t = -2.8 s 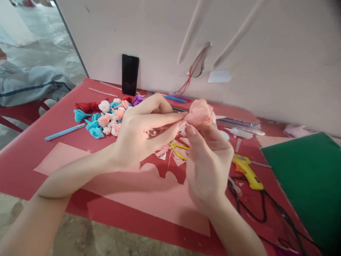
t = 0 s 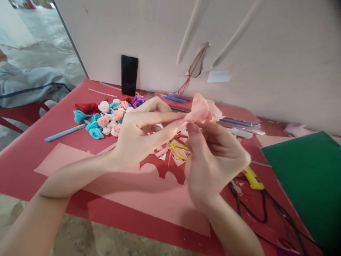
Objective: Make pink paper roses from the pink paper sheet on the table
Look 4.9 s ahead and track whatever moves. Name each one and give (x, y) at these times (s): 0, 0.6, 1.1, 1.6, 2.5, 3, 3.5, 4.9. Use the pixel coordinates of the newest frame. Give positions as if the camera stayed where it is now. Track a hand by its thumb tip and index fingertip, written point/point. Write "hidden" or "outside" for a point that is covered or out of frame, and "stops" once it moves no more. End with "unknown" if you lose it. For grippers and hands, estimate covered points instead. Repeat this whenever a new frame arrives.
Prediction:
pink paper rose on a thin stem: (202, 111) (198, 106) (200, 110) (205, 122) (203, 118) (200, 113) (205, 119) (204, 117)
left hand: (188, 121)/(203, 120) (184, 118)/(190, 118) (185, 121)/(194, 122) (190, 132)/(200, 133) (187, 127)/(199, 134) (182, 126)/(193, 124) (188, 128)/(197, 132) (184, 127)/(196, 131)
right hand: (188, 125)/(190, 124) (261, 122)/(264, 127) (195, 136)/(200, 131) (192, 136)/(199, 133) (239, 129)/(238, 142) (218, 132)/(227, 130) (190, 135)/(194, 135) (232, 134)/(230, 142)

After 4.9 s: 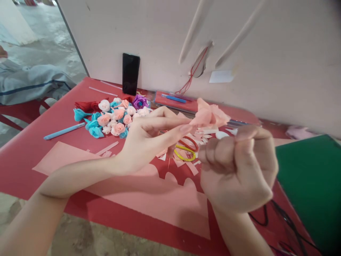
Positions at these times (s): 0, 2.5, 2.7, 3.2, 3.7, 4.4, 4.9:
left hand: (187, 128)/(200, 132) (195, 132)/(202, 138) (195, 132)/(202, 140) (188, 130)/(201, 134) (185, 125)/(188, 142) (187, 122)/(189, 141) (200, 128)/(193, 146)

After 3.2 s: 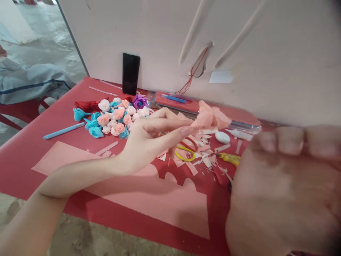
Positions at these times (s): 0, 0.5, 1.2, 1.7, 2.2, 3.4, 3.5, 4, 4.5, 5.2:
pink paper rose on a thin stem: (209, 118) (205, 113) (205, 112) (207, 118) (207, 119) (206, 128) (204, 129) (197, 137) (192, 141) (191, 146)
left hand: (189, 130)/(201, 135) (185, 125)/(189, 142) (188, 122)/(190, 141) (201, 128)/(194, 147) unknown

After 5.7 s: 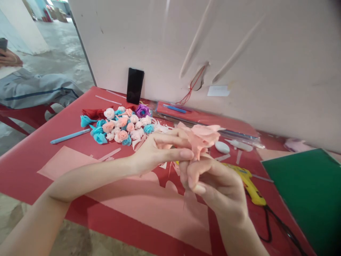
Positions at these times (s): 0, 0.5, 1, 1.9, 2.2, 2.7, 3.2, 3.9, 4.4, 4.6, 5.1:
pink paper rose on a thin stem: (201, 139) (195, 134) (194, 132) (189, 129) (184, 124) (181, 120) (183, 121) (182, 123) (186, 123) (184, 121) (182, 126)
left hand: (195, 155)/(199, 159) (195, 145)/(196, 159) (193, 142)/(194, 155) (191, 136)/(184, 156) (189, 136)/(184, 145) (185, 128)/(184, 135) (185, 131)/(186, 135) (182, 128)/(185, 139) (186, 131)/(189, 139) (185, 130)/(189, 135) (181, 129)/(178, 145)
right hand: (191, 181)/(194, 191) (179, 163)/(181, 172) (179, 160)/(181, 167) (195, 161)/(193, 167) (200, 150)/(198, 156) (207, 140)/(205, 139) (196, 143)/(203, 137) (193, 141)/(195, 129) (210, 138)/(213, 135) (225, 137)/(235, 140) (245, 127)/(232, 138)

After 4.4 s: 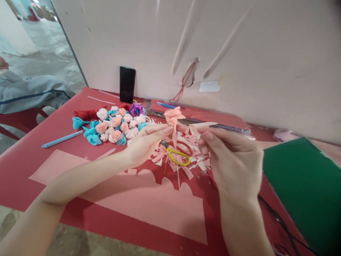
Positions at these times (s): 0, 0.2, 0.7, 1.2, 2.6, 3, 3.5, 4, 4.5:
pink paper rose on a thin stem: (173, 119) (172, 117) (171, 122) (163, 126) (160, 138) (164, 143) (156, 126) (161, 129) (173, 131)
left hand: (174, 127)/(177, 135) (173, 126)/(177, 131) (169, 125)/(168, 141) (185, 146)/(167, 149) (178, 141)/(174, 148) (168, 143)/(160, 156) (174, 132)/(166, 144) (183, 140)/(175, 154) (179, 141)/(185, 155)
right hand: (198, 133)/(200, 129) (211, 131)/(220, 133) (228, 120)/(217, 131) (210, 133)/(191, 139) (219, 134)/(213, 130) (224, 134)/(218, 130) (217, 133)/(203, 129) (178, 147)/(177, 140) (206, 144)/(209, 144)

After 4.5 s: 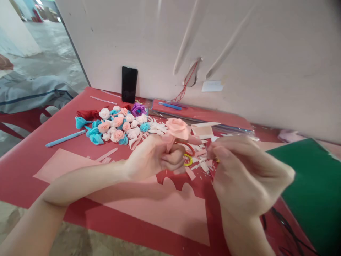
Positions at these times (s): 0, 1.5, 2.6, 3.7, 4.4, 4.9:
pink paper rose on a thin stem: (176, 131) (177, 124) (207, 151) (194, 139) stops
yellow hot glue gun: (254, 192) (254, 192) (254, 192) (254, 192) (241, 170) (275, 154)
left hand: (182, 141)/(189, 155) (183, 131)/(175, 136) (198, 163)/(207, 171) (189, 149)/(188, 159) (187, 146)/(184, 163) (186, 145)/(186, 158)
right hand: (210, 145)/(213, 144) (199, 141)/(200, 146) (189, 168)/(187, 177) (225, 159)/(221, 160) (237, 168)/(237, 164) (267, 167)/(274, 169)

